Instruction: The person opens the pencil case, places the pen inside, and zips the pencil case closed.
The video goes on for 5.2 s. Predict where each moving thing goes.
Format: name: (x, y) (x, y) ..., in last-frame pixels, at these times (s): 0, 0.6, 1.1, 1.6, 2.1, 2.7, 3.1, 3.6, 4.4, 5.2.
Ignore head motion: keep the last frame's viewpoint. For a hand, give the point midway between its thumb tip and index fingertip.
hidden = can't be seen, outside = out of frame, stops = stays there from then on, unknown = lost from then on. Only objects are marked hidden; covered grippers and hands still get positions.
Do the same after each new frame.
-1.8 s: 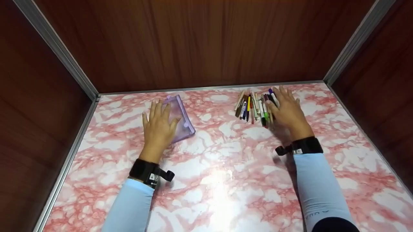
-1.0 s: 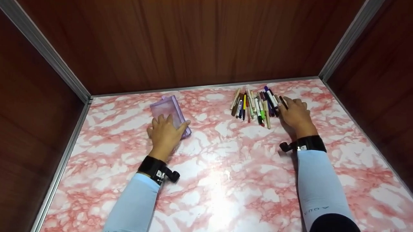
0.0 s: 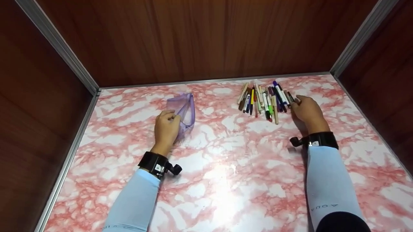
gray pen with black cap: (292, 99) (295, 97) (258, 92) (203, 100) (183, 108) hidden hidden hidden hidden hidden
right hand: (297, 97) (298, 92) (261, 83) (207, 92) (186, 104) (209, 96) (259, 84) (295, 93) (290, 106) (290, 90)

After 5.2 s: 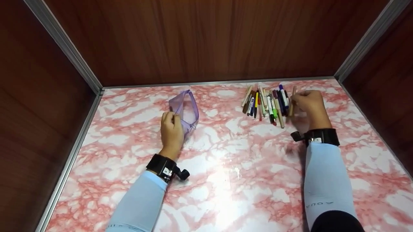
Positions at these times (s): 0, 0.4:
tan-brown pen: (292, 102) (268, 90)
right hand: (295, 94) (271, 84)

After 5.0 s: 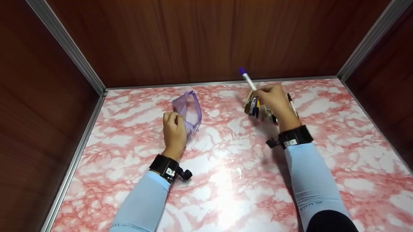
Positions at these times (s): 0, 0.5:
white marker with purple cap: (249, 81) (207, 101)
right hand: (257, 90) (216, 109)

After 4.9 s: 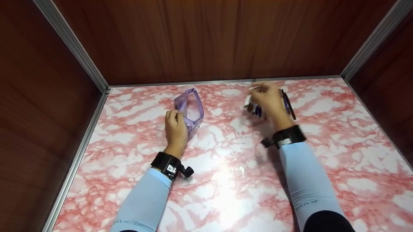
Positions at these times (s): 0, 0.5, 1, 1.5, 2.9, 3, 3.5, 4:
white pen with black cap: (249, 97) (207, 102) (192, 114) stops
right hand: (252, 87) (211, 96) (196, 111) (211, 106) (290, 97) (291, 99) (290, 102) (291, 99)

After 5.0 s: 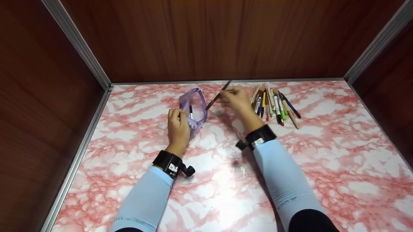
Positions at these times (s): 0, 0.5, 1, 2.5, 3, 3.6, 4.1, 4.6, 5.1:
slim black pen: (218, 95) (198, 108) (193, 112) stops
dark purple pen: (290, 106) (290, 106) (290, 106) (288, 102) (290, 103) (290, 103) (289, 102) (295, 100) (285, 93)
right hand: (225, 90) (201, 106) (225, 103) (293, 103) (294, 103) (294, 103) (294, 103) (301, 94) (290, 86)

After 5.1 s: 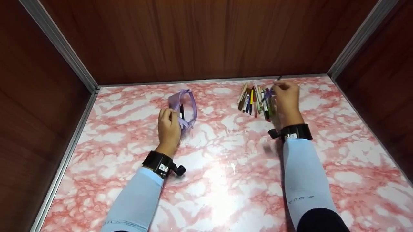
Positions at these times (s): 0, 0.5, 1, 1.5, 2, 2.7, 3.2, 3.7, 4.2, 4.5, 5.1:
dark purple pen: (271, 90) (221, 96) (190, 107) (184, 112) hidden hidden hidden hidden hidden hidden hidden
beige pen: (276, 111) (276, 111) (276, 111) (276, 111) (276, 111) (276, 111) (275, 112) (276, 113) (277, 114) (278, 113) (243, 96)
right hand: (276, 82) (226, 90) (194, 102) (199, 103) (252, 89) (275, 94) (275, 97) (273, 100) (276, 105) (281, 102) (253, 81)

